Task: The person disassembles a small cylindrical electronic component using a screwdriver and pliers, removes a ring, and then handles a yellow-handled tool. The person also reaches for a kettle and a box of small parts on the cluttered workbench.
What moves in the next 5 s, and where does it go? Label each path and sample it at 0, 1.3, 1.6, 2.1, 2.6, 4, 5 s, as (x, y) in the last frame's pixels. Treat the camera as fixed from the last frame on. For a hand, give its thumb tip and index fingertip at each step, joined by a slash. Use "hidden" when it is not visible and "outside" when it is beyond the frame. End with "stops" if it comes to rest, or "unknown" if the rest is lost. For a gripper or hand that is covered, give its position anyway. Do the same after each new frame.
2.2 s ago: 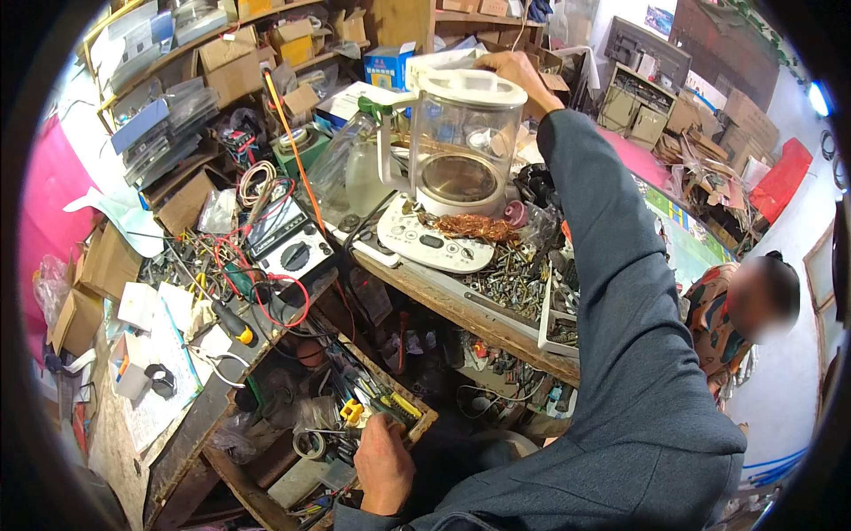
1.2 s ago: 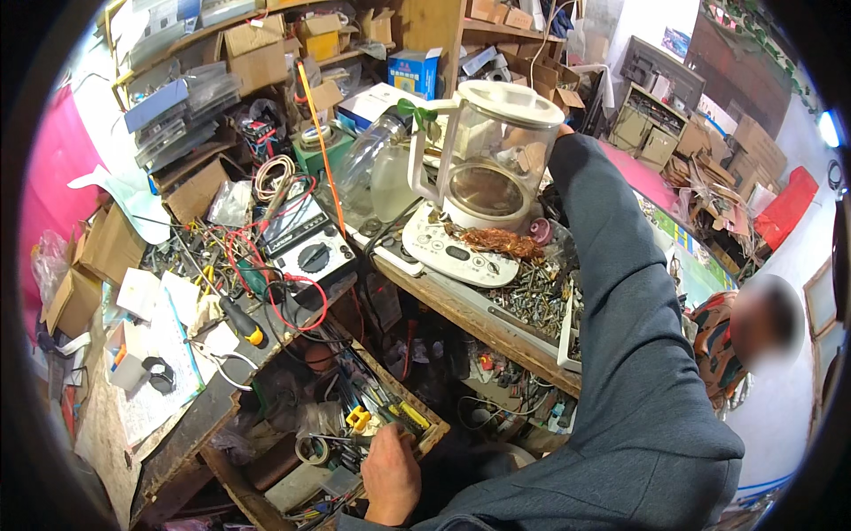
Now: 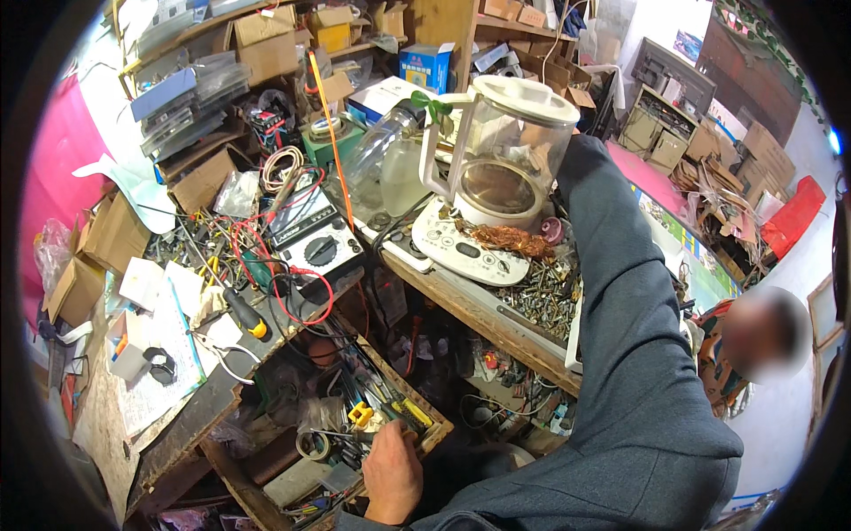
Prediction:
white open cardboard parts box: hidden (532, 58) (575, 38) (455, 264) (314, 433) (323, 438) (323, 438)
clear and green plastic bit case: hidden hidden hidden (463, 264) (325, 435) (276, 397) (323, 425)
left hand: (410, 439)/(402, 429) (414, 432)/(404, 422) (411, 430)/(404, 426) (417, 434)/(410, 427) (443, 453)/(440, 437) (455, 466)/(449, 451) (429, 443)/(420, 427)
right hand: (515, 131)/(510, 108) (556, 81)/(564, 70) (607, 59)/(607, 44) (545, 288)/(549, 283) (372, 445)/(371, 440) (298, 383)/(247, 378) (332, 397)/(314, 398)

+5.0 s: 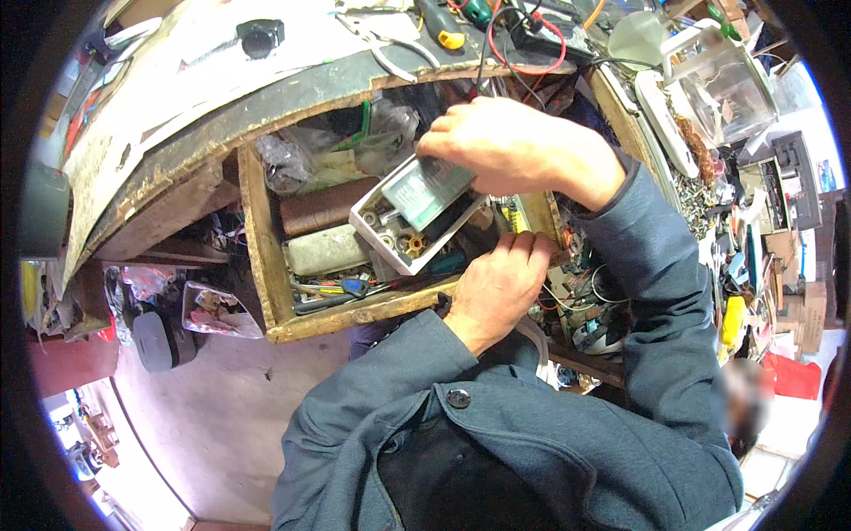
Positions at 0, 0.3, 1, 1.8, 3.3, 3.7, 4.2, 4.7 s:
left hand: (531, 268)/(536, 245) (505, 269)/(511, 247) (544, 247)/(545, 229) (532, 252)/(532, 237) (536, 248)/(536, 229) (533, 247)/(535, 232) stops
right hand: (469, 160)/(447, 151) (438, 193)/(434, 185) unknown

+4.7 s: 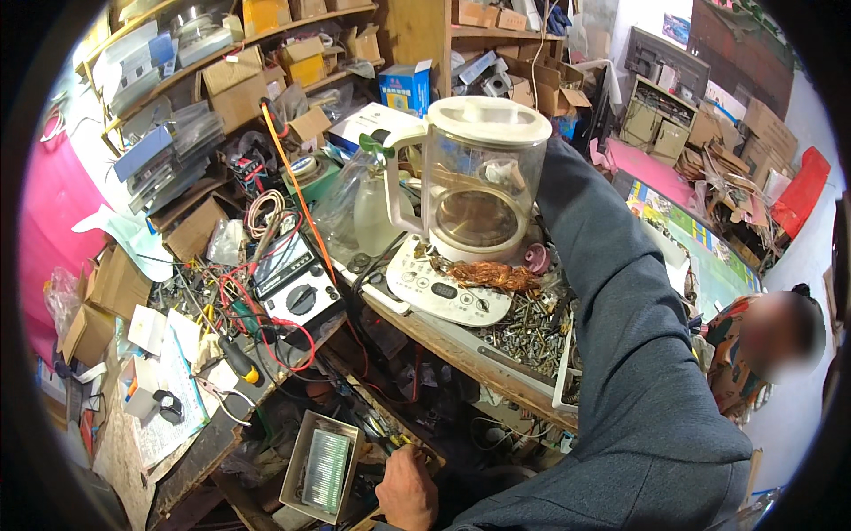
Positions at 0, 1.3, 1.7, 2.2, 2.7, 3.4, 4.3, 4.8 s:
small blue cardboard box with flap lid: hidden hidden hidden (510, 69) (193, 175) (270, 518) (281, 523) (281, 523)
left hand: (420, 459)/(414, 444) (421, 459)/(414, 452) (422, 459)/(414, 451) (439, 462)/(427, 445) (409, 460)/(396, 453) outside/(278, 526) outside/(290, 527) outside/(290, 526)
right hand: (470, 129)/(471, 118) (470, 131)/(471, 119) (466, 127)/(467, 117) (511, 73)/(518, 64) (246, 184)/(213, 170) outside/(298, 530) (329, 530)/outside (328, 530)/outside

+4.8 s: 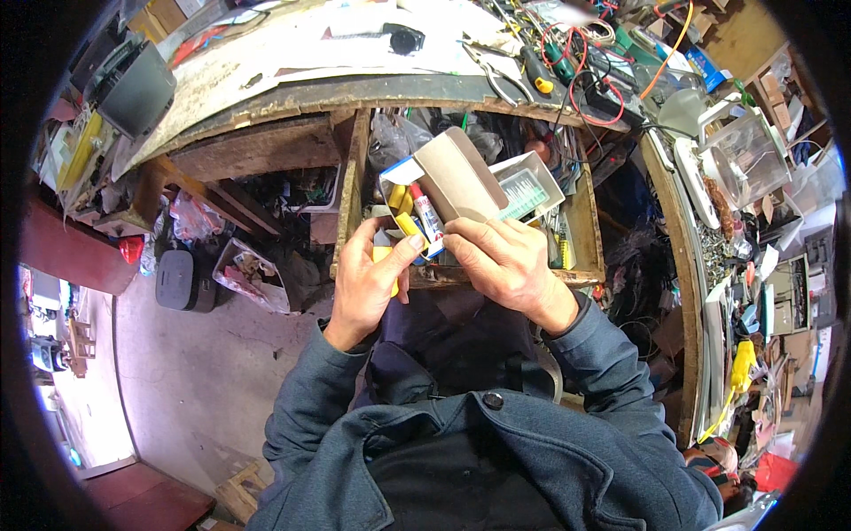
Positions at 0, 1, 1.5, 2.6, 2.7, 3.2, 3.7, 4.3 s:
small blue cardboard box with flap lid: (423, 206) (412, 208) (408, 213) (401, 208) stops
small glue tube with red cap: (425, 212) (418, 214) (412, 213) (420, 190) (426, 189) (423, 186) (423, 188) (392, 213)
small yellow-orange tool: (386, 265) (384, 267) (380, 269) (380, 265) (382, 265) (383, 266) (385, 264) (372, 282)
left hand: (418, 237)/(410, 223) (418, 244)/(406, 227) (409, 251)/(400, 229) (413, 245)/(401, 224) (415, 245)/(402, 225) (417, 247)/(402, 226) (421, 245)/(404, 227) (391, 246)/(387, 228)
right hand: (465, 251)/(453, 236) (464, 261)/(450, 240) (455, 261)/(439, 241) (428, 201)/(436, 181) (430, 198)/(441, 179) (431, 192)/(436, 173) (429, 199)/(433, 177) (428, 254)/(423, 237)

